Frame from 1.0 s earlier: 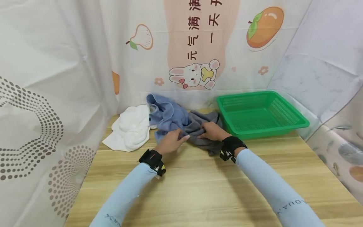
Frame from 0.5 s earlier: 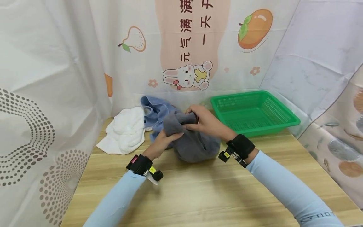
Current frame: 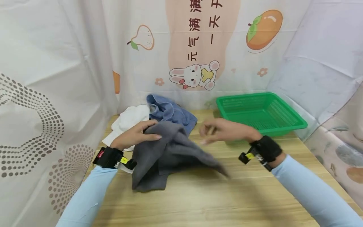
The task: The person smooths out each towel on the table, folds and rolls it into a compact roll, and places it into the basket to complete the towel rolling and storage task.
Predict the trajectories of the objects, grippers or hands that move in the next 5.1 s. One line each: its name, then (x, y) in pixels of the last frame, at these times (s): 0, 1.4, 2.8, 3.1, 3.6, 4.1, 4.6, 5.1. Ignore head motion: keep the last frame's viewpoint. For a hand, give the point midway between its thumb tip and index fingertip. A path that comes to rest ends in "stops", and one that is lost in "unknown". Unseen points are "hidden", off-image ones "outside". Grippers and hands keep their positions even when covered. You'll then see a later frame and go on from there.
dark gray towel: (167, 153) (189, 169) (188, 179) (187, 177) (181, 167) (181, 175) (183, 180) (179, 175)
left hand: (165, 134) (160, 129) (127, 142) (119, 137) (104, 127) (95, 163) (120, 165) (112, 168)
right hand: (200, 139) (200, 159) (246, 146) (255, 146) (267, 130) (270, 148) (259, 156) (273, 147)

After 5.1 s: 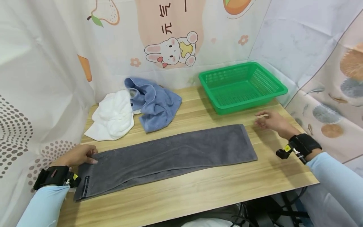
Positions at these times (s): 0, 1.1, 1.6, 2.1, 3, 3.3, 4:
dark gray towel: (169, 158) (174, 146) (177, 146) (179, 147) (201, 142) (197, 138) (174, 144)
left hand: (97, 161) (98, 151) (96, 149) (96, 148) (140, 127) (142, 141) (142, 151)
right hand: (257, 118) (250, 133) (264, 131) (252, 125) (140, 144) (145, 137) (173, 110)

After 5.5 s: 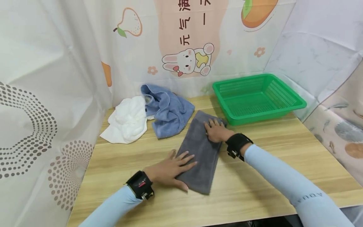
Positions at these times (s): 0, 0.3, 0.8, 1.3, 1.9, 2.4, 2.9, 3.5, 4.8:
dark gray towel: (201, 151) (207, 147) (203, 145) (205, 145) (206, 140) (205, 140) stops
left hand: (196, 177) (211, 178) (197, 179) (198, 180) (197, 166) (198, 168) (199, 157) (198, 160) (198, 155)
right hand: (209, 128) (201, 121) (220, 167) (224, 172) (226, 165) (225, 164) (225, 157) (222, 160) (221, 155)

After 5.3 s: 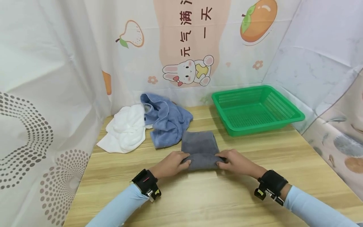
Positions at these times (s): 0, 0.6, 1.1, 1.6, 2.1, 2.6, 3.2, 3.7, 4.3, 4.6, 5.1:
dark gray towel: (201, 152) (201, 154) (198, 152) (198, 153) (197, 150) (195, 152) (195, 152) (196, 157) stops
right hand: (219, 161) (219, 163) (215, 162) (215, 154) (214, 152) (212, 154) (209, 151) (206, 157) (203, 158) stops

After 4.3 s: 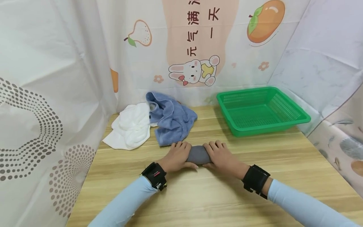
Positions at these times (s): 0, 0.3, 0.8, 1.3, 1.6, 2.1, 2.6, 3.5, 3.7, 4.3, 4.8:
dark gray towel: (199, 155) (203, 155) (200, 155) (199, 157) (199, 156) (202, 139) (218, 107) (229, 99) (232, 99) (237, 103) (237, 106)
left hand: (198, 160) (203, 159) (202, 158) (199, 159) (199, 158) (189, 147) (235, 136) (244, 133) stops
right hand: (207, 157) (207, 156) (206, 157) (205, 159) (207, 158) (215, 144) (232, 113) (241, 102) (243, 102) (249, 105) (247, 108)

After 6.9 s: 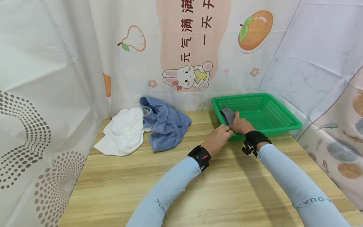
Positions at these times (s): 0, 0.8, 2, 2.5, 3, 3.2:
blue towel: (165, 123) (165, 123) (168, 127) (184, 136) (210, 158) (205, 158)
left hand: (235, 135) (193, 124) (190, 158) (172, 127) (167, 132) (150, 137)
right hand: (237, 119) (238, 117) (189, 136) (198, 125) (227, 139) (237, 145)

